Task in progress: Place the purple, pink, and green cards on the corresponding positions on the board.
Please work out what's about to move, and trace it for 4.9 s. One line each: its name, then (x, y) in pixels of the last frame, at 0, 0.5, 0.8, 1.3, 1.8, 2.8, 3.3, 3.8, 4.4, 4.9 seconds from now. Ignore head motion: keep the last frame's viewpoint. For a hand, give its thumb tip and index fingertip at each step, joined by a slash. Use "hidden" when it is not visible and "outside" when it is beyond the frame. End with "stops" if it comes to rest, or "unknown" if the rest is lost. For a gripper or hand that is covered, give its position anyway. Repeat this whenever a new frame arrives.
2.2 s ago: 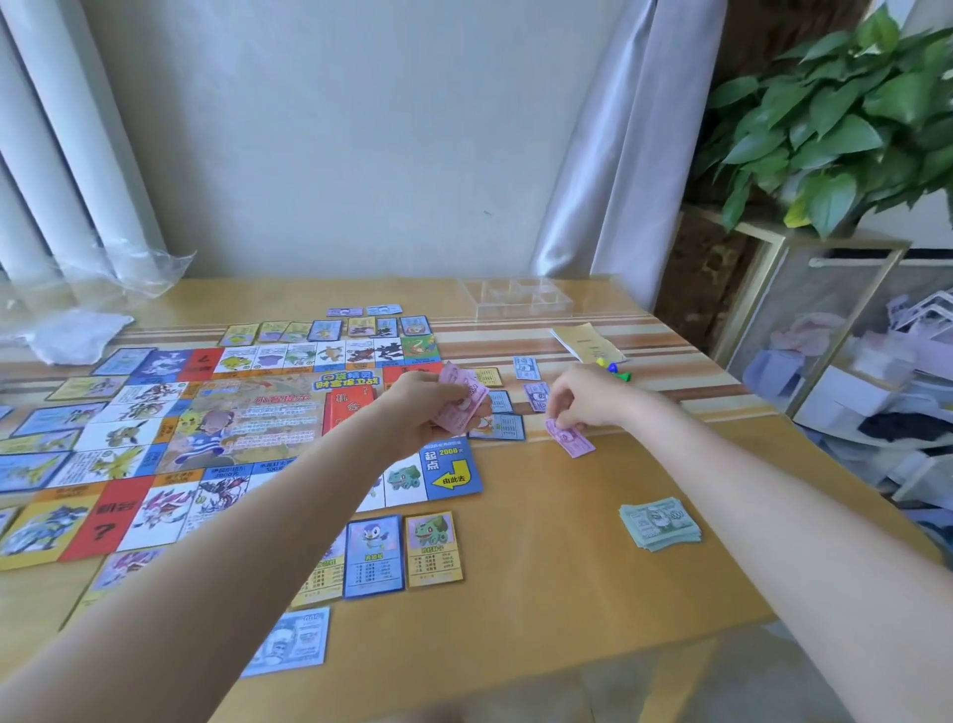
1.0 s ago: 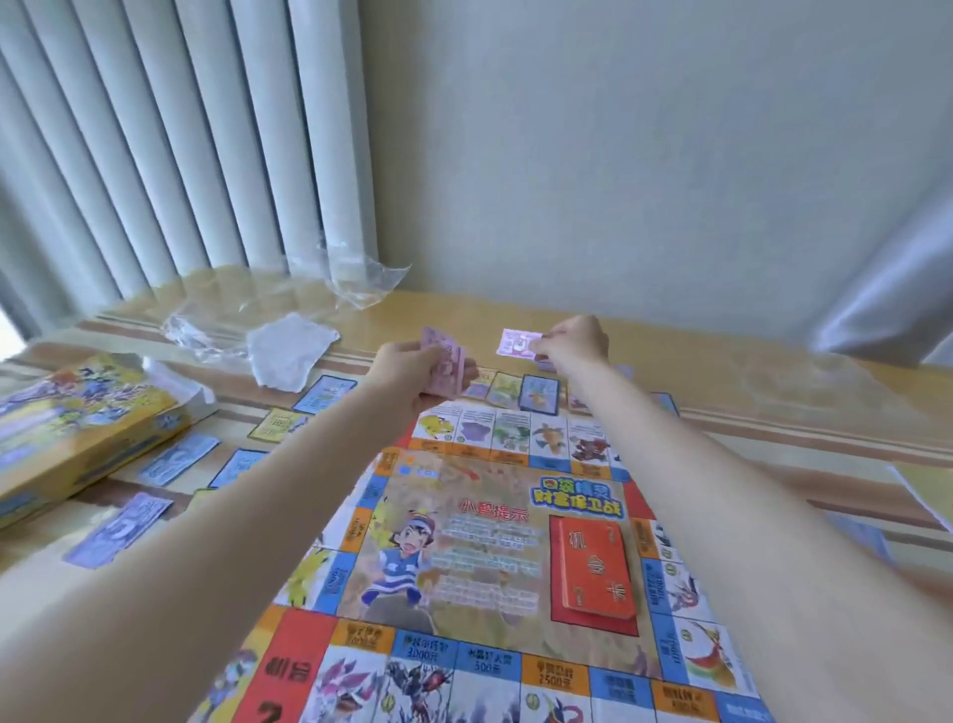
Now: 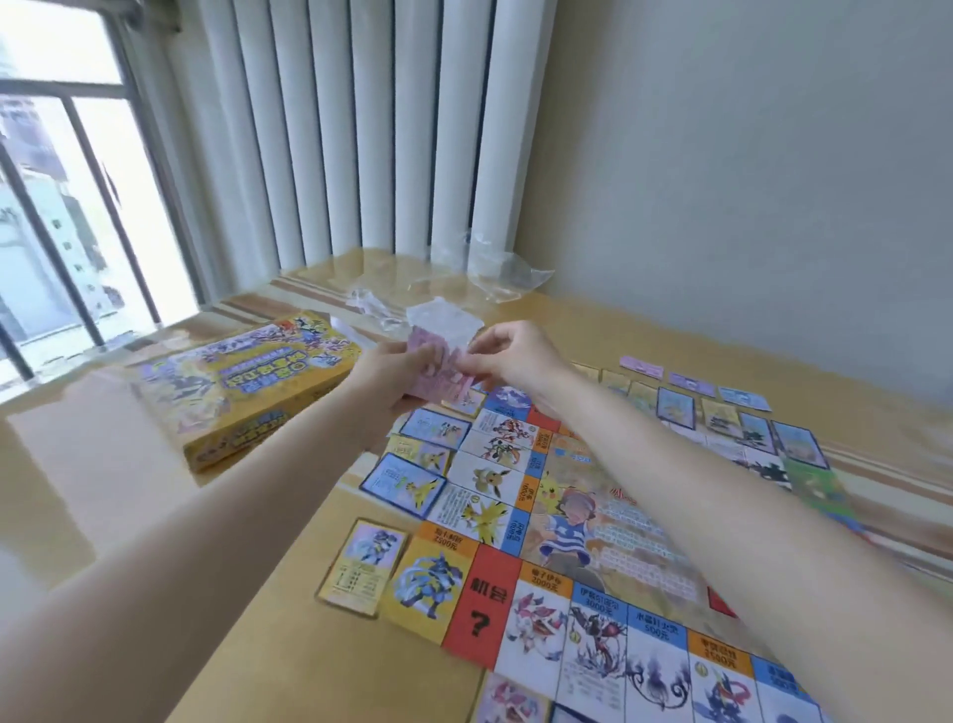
stack of pink play money: (436, 368) (327, 381) (340, 372) (407, 409) outside outside outside outside outside hidden
left hand: (437, 351)/(440, 357) (330, 364)/(337, 367) (341, 357)/(352, 361) (435, 393)/(448, 405) outside outside outside outside outside outside
right hand: (456, 367)/(469, 359) (425, 359)/(426, 360) (421, 356)/(434, 359) (423, 415)/(440, 397) outside outside outside outside outside unknown

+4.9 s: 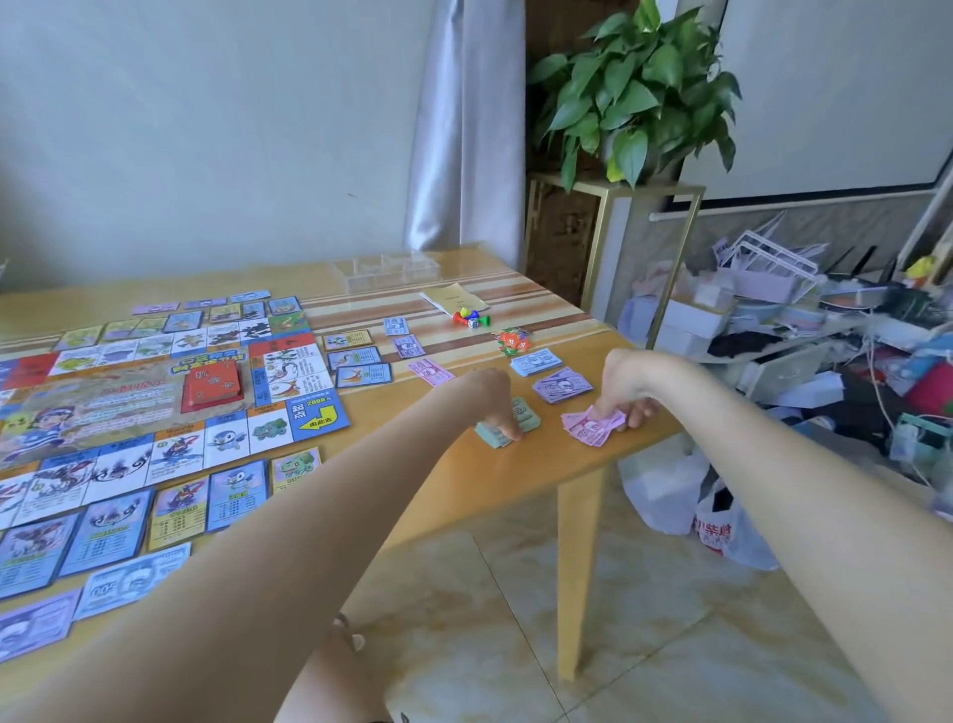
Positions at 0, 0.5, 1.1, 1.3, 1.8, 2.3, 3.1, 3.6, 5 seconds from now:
stack of green play money: (508, 423) (490, 399) (372, 352) (363, 340) (346, 356) (290, 321) outside outside outside
left hand: (526, 429)/(497, 395) (510, 408)/(503, 406) (385, 350)/(407, 354) (381, 345)/(393, 342) (357, 364)/(359, 359) (307, 335)/(308, 326) outside outside outside
right hand: (591, 418)/(616, 405) (500, 342)/(502, 365) (394, 341)/(393, 329) (395, 333)/(398, 322) (447, 399)/(445, 393) (318, 320)/(322, 315) (131, 291)/(117, 296) outside outside

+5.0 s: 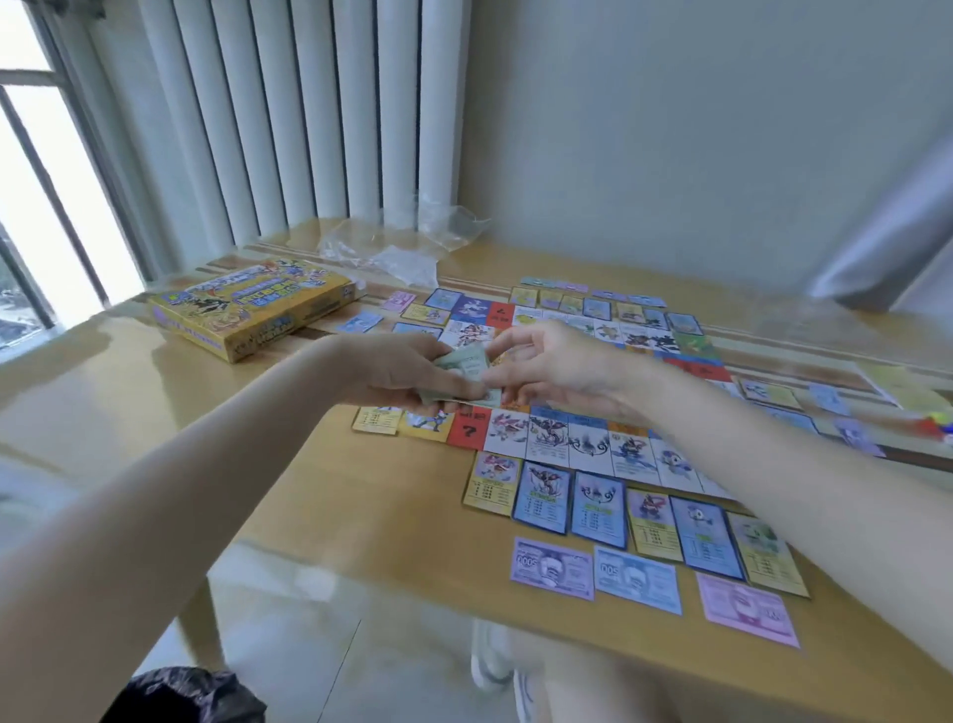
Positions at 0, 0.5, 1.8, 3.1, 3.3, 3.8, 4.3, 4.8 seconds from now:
stack of green play money: (460, 376) (459, 406) (883, 395) outside outside stops
left hand: (482, 395)/(477, 391) (483, 398)/(480, 422) (869, 415)/(897, 416) outside outside outside outside outside
right hand: (482, 381)/(478, 360) (474, 510)/(479, 499) (842, 441)/(872, 404) outside outside outside outside outside

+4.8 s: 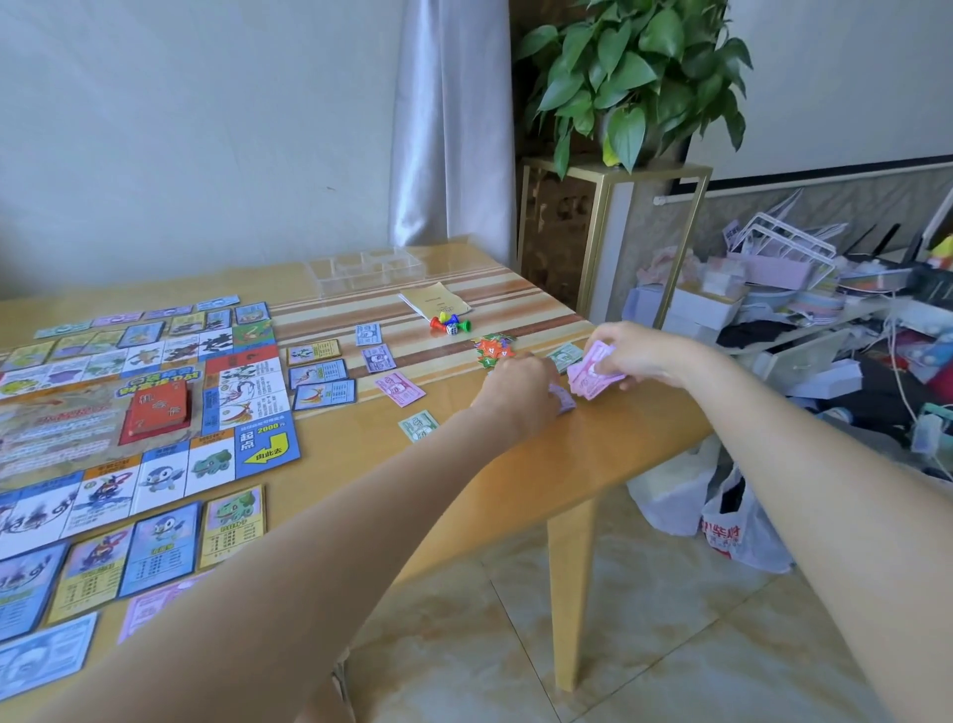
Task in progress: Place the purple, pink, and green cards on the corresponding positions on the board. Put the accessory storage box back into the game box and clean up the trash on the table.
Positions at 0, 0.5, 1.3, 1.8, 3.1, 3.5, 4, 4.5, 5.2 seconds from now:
clear plastic storage tray: (365, 271) (365, 271) (365, 271) (362, 279) outside outside outside outside outside
yellow instruction booklet: (436, 301) (436, 301) (421, 298) (357, 246) outside outside outside outside outside
left hand: (547, 386)/(553, 369) (500, 360)/(527, 360) (333, 292)/(346, 278) (312, 288)/(313, 272) outside outside outside outside outside
right hand: (598, 369)/(581, 357) (552, 324)/(545, 333) (435, 299)/(448, 271) (371, 236)/(375, 232) outside outside outside outside outside

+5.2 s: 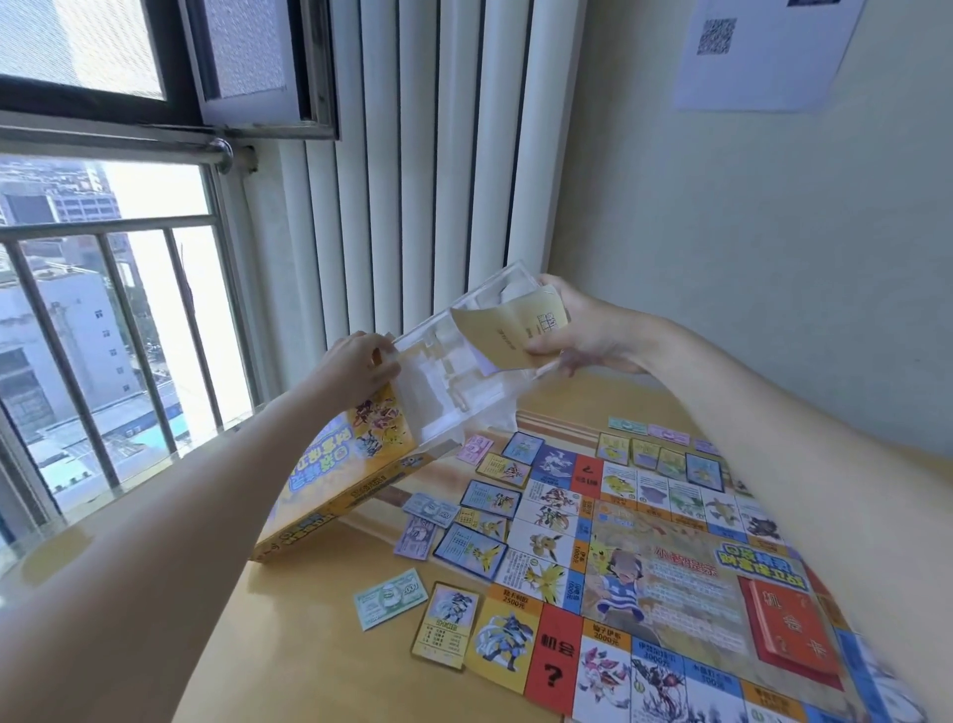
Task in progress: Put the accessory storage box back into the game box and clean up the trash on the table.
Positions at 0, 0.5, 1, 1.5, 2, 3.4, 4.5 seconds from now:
clear plastic storage tray: (469, 358) (464, 358) (459, 359) (427, 349) (388, 357) (387, 380) (388, 330)
yellow instruction booklet: (511, 328) (502, 341) (456, 322) (434, 353) hidden hidden hidden
yellow game box: (340, 462) (340, 461) (358, 456) (353, 461) (313, 481) (305, 502) (314, 470)
blue play banknote: (430, 508) (430, 508) (430, 508) (430, 508) (430, 508) (445, 492) (449, 486)
left hand: (394, 359)/(392, 346) (389, 352)/(395, 348) (396, 346)/(401, 355) (381, 344)/(380, 358) (324, 355)/(303, 368) (328, 376)/(307, 391) (311, 333)/(300, 303)
right hand: (526, 352)/(519, 287) (524, 348)/(520, 297) (474, 324)/(471, 308) (450, 345)/(471, 353) (446, 447)/(440, 460) (441, 467)/(432, 471) (413, 366)/(429, 360)

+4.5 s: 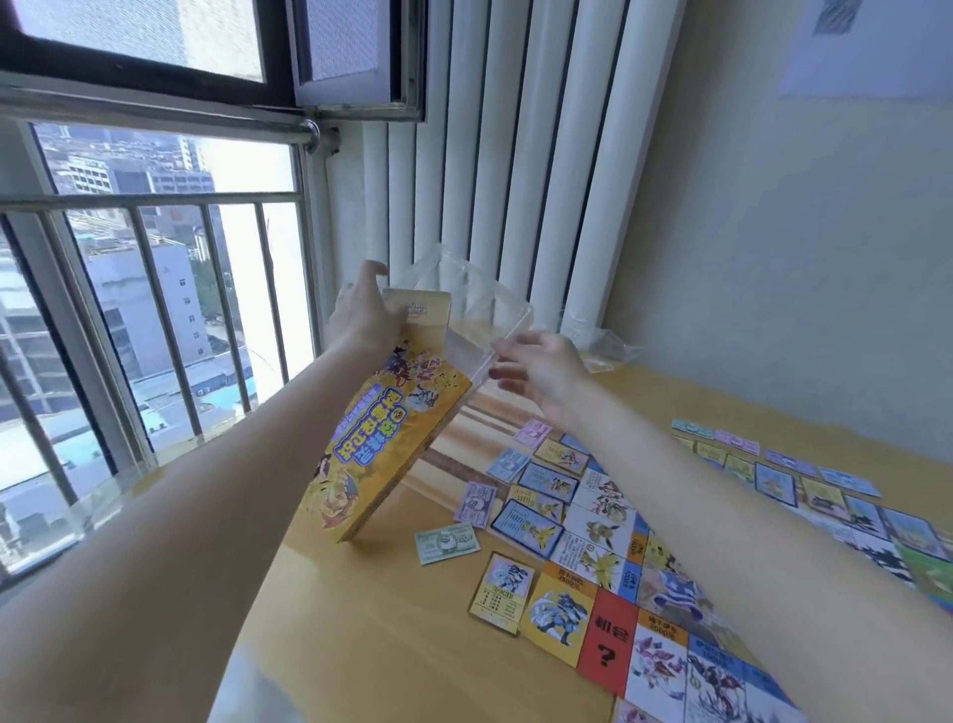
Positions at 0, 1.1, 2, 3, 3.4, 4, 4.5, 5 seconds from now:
yellow game box: (384, 432) (403, 419) (398, 419) (505, 342) (812, 435) outside stops
left hand: (392, 303)/(384, 274) (378, 295)/(373, 293) (381, 294)/(381, 299) (499, 372)/(499, 325) (786, 463)/(790, 408) outside (704, 431)/(704, 416) (586, 418)/(570, 399)
right hand: (488, 341)/(501, 338) (440, 323)/(434, 292) (434, 323)/(416, 311) (568, 336)/(581, 346) outside outside (824, 443)/(814, 435) (671, 420)/(657, 413)

